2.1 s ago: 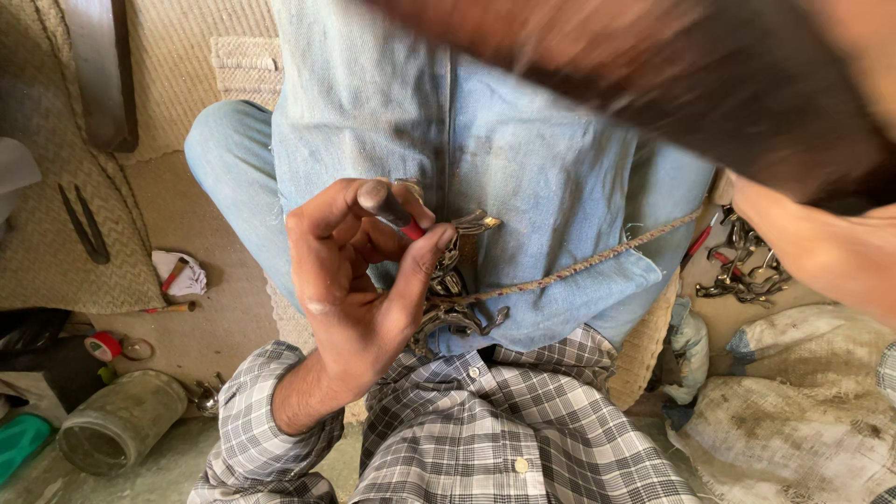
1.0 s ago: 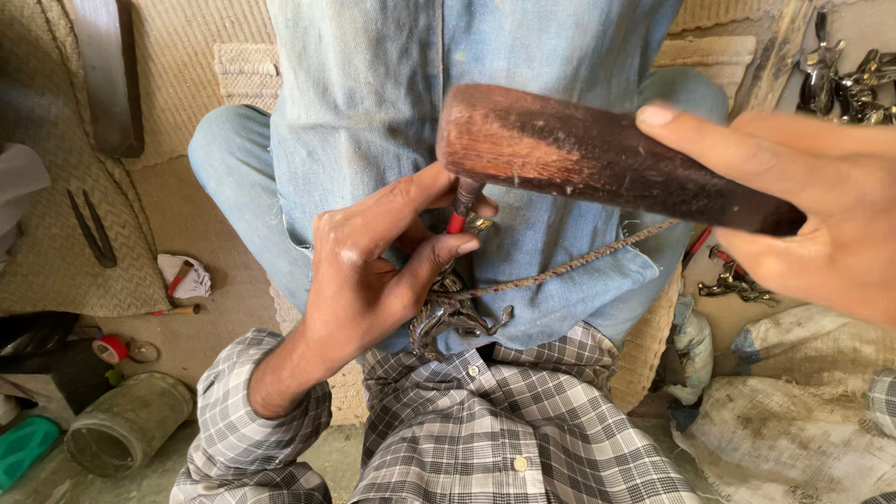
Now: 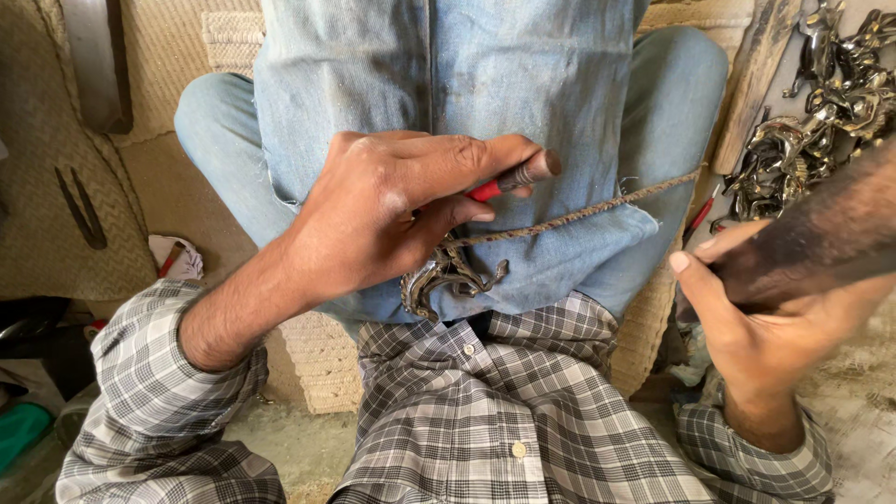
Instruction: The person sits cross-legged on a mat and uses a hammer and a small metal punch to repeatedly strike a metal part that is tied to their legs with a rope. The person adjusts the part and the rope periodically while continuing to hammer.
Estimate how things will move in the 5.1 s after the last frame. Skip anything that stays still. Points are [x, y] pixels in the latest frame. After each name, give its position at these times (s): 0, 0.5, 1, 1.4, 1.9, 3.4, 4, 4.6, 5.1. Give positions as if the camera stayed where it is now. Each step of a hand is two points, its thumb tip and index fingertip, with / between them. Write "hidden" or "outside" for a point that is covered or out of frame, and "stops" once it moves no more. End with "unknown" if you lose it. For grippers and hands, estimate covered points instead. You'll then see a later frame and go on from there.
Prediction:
dark wooden mallet: [812, 249] [740, 204] [641, 274] [621, 272] [653, 272] [669, 252] [619, 151] [752, 128] [645, 165]
metal punch with red band: [504, 182] [533, 208] [533, 240] [531, 256] [537, 221] [503, 179] [403, 177] [448, 198] [477, 213]
left hand: [473, 207]/[530, 143] [493, 231]/[565, 184] [491, 246]/[577, 226] [488, 266]/[575, 244] [516, 232]/[585, 207] [499, 185]/[544, 150] [435, 193]/[388, 160] [448, 205]/[441, 180] [438, 221]/[455, 199]
right hand: [685, 261]/[848, 214] [632, 283]/[743, 217] [612, 303]/[691, 279] [613, 292]/[641, 289] [603, 288]/[685, 262] [607, 290]/[686, 252] [701, 204]/[734, 181] [682, 202]/[650, 175] [717, 243]/[719, 196]

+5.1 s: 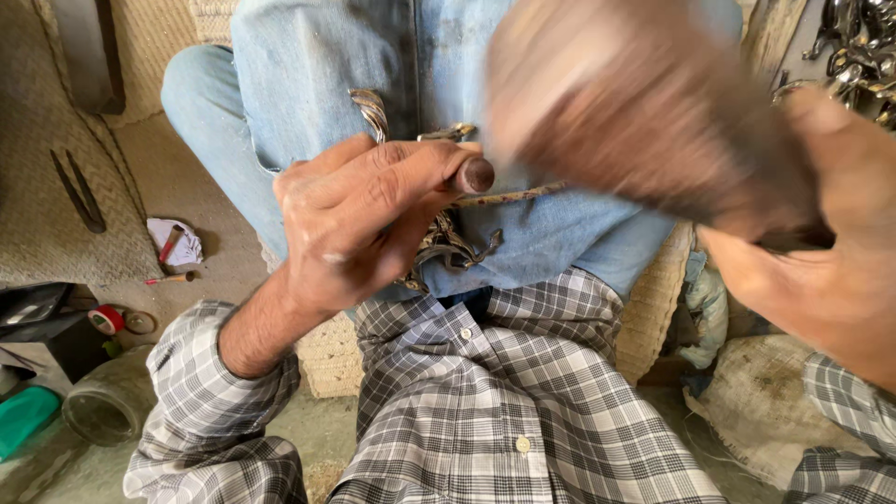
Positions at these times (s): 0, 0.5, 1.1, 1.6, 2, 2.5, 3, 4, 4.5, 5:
dark wooden mallet: [651, 126] [617, 153] [782, 187] [623, 218] [566, 209] [539, 209] [566, 181] [785, 197] [791, 144] outside
metal punch with red band: [469, 176] [466, 168] [517, 183] [522, 201] [333, 252] [392, 262] [369, 235] [362, 196] [382, 103] [415, 105]
metal horse figurine: [440, 231] [440, 231] [440, 231] [440, 231] [440, 231] [403, 176] [413, 172] stops
twisted rope: [515, 196] [515, 196] [515, 196] [515, 196] [515, 196] [515, 196] [515, 196] [510, 210] [527, 215] [527, 215]
left hand: [429, 188]/[444, 158] [458, 183]/[481, 131] [480, 205]/[541, 155] [472, 196]/[543, 167] [340, 253]/[335, 231] [394, 271]/[387, 246] [376, 243]/[361, 205] [363, 209]/[365, 166] [419, 144]/[367, 51] [431, 139]/[411, 44]
right hand: [729, 210]/[731, 153] [682, 202]/[713, 125] [660, 255]/[808, 179] [628, 267]/[690, 217] [514, 312]/[532, 232] [481, 315]/[510, 207] [506, 281]/[526, 184] [632, 242]/[693, 214] [660, 223]/[728, 186] [745, 167]/[893, 43]

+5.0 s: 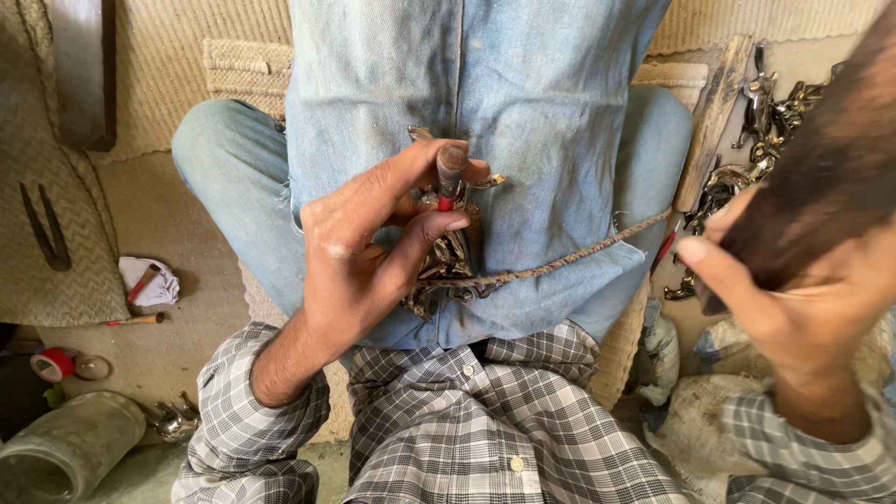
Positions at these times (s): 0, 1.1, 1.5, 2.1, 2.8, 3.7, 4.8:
dark wooden mallet: [812, 182] [551, 143] [554, 103] [539, 72] [573, 139] [654, 160] [712, 321]
metal punch with red band: [448, 185] [415, 209] [410, 198] [409, 203] [448, 196] [492, 200] [536, 292]
left hand: [458, 212]/[452, 139] [437, 214]/[400, 160] [439, 220]/[393, 173] [437, 219]/[389, 180] [458, 213]/[446, 160] [479, 229]/[500, 162] [450, 268]/[556, 274]
right hand: [706, 244]/[807, 163] [697, 189]/[612, 103] [707, 170]/[625, 64] [687, 176]/[605, 75] [692, 181]/[640, 67] [679, 259]/[696, 155] [655, 299]/[674, 298]

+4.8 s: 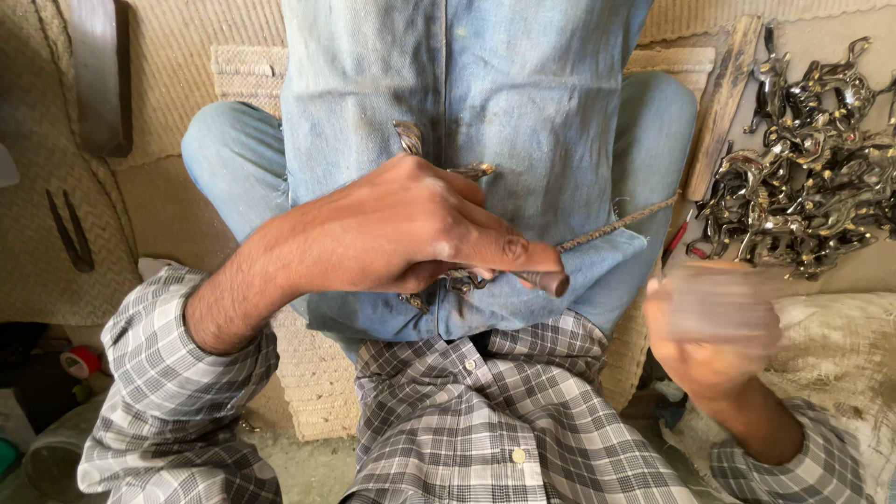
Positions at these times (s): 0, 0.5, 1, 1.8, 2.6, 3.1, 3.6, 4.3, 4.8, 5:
dark wooden mallet: [717, 305] [638, 197] [602, 187] [554, 159] [531, 164] [592, 124] [621, 162] [647, 256] [640, 232] [627, 195]
metal punch with red band: [532, 277] [461, 190] [464, 211] [424, 214] [412, 226] [437, 189] [488, 197] [530, 249] [498, 237] [480, 226]
left hand: [447, 255]/[550, 257] [471, 212]/[470, 151] [466, 224]/[479, 168] [438, 214]/[414, 190] [424, 230]/[380, 207] [450, 207]/[430, 154] [477, 221]/[496, 170] [469, 249]/[564, 224] [474, 238]/[519, 213] [467, 237]/[489, 202]
right hand: [660, 286]/[674, 281] [665, 240]/[703, 190] [677, 228]/[682, 161] [711, 202]/[606, 118] [699, 204]/[582, 129] [714, 195]/[671, 87] [673, 227]/[672, 125] [639, 283]/[696, 259] [681, 268]/[711, 233] [686, 239]/[691, 192]

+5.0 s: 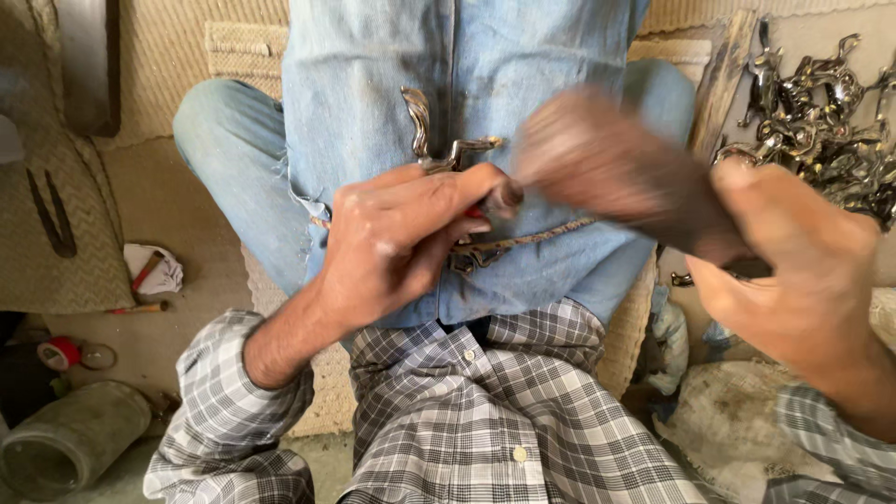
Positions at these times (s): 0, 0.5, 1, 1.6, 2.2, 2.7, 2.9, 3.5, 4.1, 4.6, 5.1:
dark wooden mallet: [637, 178] [651, 157] [782, 159] [730, 191] [637, 253] [678, 320] [667, 336] [739, 320] [680, 173] [505, 134] [429, 183]
metal punch with red band: [490, 204] [491, 185] [515, 179] [538, 210] [537, 243] [532, 284] [529, 292] [416, 130] [364, 179] [362, 207] hidden
left hand: [475, 217]/[501, 178] [483, 207]/[500, 150] [491, 205]/[532, 139] [511, 239]/[568, 178] [486, 238]/[574, 223] [484, 270]/[564, 283] [499, 284]/[567, 301] [447, 153]/[432, 89] [412, 184]/[339, 162] [405, 215]/[330, 197] [406, 243]/[308, 220]
right hand: [694, 224]/[705, 171] [677, 229]/[718, 150] [672, 245]/[775, 174] [642, 277]/[739, 196] [628, 291]/[684, 257] [626, 291]/[680, 288] [613, 313]/[674, 317] [614, 281]/[647, 277] [625, 253]/[674, 216] [667, 202]/[633, 104] [652, 206]/[524, 174]

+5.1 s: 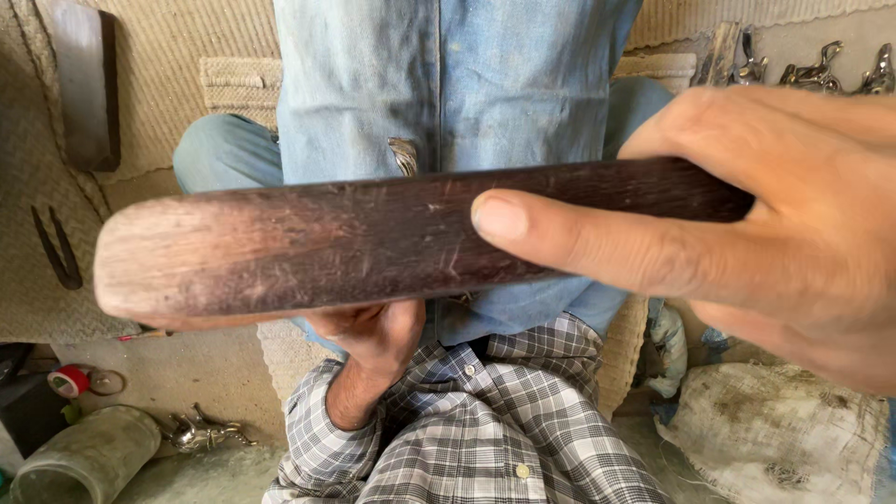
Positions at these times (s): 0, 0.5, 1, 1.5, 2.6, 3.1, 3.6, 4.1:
dark wooden mallet: [420, 235] [488, 231] [467, 206] [492, 214] [477, 196] [475, 207] [517, 213] [684, 201]
metal punch with red band: hidden hidden hidden hidden [360, 227] [386, 260] [369, 288] [435, 211]
twisted rope: [518, 271] [518, 271] [518, 271] [518, 271] [518, 271] [474, 280] [494, 294] [526, 280]
left hand: [405, 267]/[309, 254] [403, 274]/[281, 259] [399, 260]/[301, 237] [406, 267]/[311, 243] [397, 212]/[322, 230] [372, 270]/[380, 243] [369, 285]/[366, 268] [456, 235]/[436, 172]
right hand: [629, 248]/[507, 228] [617, 260]/[486, 222] [681, 228]/[530, 195] [676, 229]/[524, 199] [510, 317]/[511, 233] [510, 297]/[522, 233] [522, 306]/[539, 259] [608, 308]/[652, 249]

